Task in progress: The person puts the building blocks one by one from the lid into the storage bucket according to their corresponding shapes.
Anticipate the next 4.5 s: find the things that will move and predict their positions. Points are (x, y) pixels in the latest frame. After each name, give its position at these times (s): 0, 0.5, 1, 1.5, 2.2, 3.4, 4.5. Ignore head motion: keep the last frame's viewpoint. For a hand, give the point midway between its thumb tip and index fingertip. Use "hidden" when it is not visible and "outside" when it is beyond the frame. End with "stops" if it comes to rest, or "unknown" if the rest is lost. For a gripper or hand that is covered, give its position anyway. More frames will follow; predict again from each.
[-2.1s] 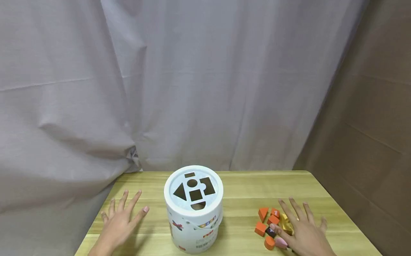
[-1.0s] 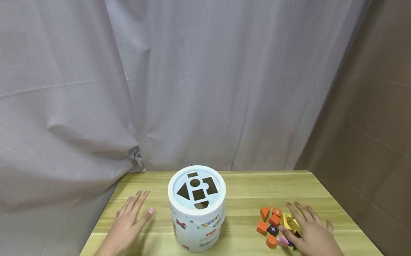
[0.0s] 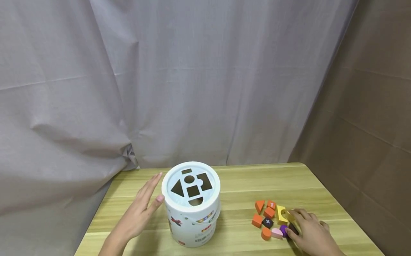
dark brown triangular block: (293, 229) (293, 229) (293, 232) (294, 232) (295, 236) (273, 214) (239, 190)
right hand: (291, 220) (290, 230) (290, 232) (292, 232) (295, 234) (280, 215) (248, 189)

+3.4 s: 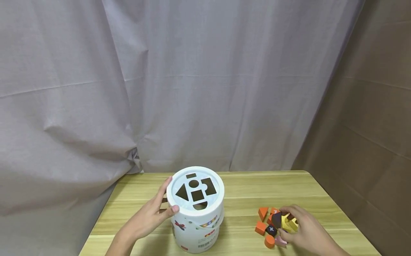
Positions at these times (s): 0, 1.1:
dark brown triangular block: (277, 220) (243, 194)
right hand: (284, 222) (252, 194)

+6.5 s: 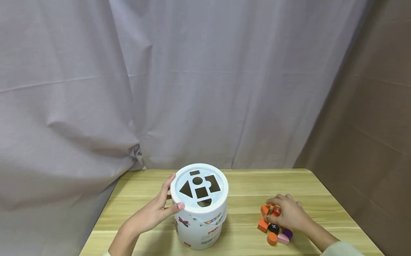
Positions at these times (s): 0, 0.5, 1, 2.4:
orange triangular block: (265, 210) (265, 210) (264, 210) (260, 193)
right hand: (270, 211) (270, 211) (269, 211) (267, 193)

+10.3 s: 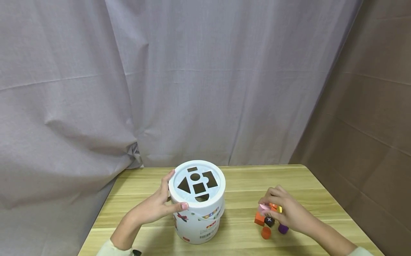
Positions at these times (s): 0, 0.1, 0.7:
pink semicircular block: (265, 208) (263, 206) (251, 196)
right hand: (267, 209) (265, 207) (253, 199)

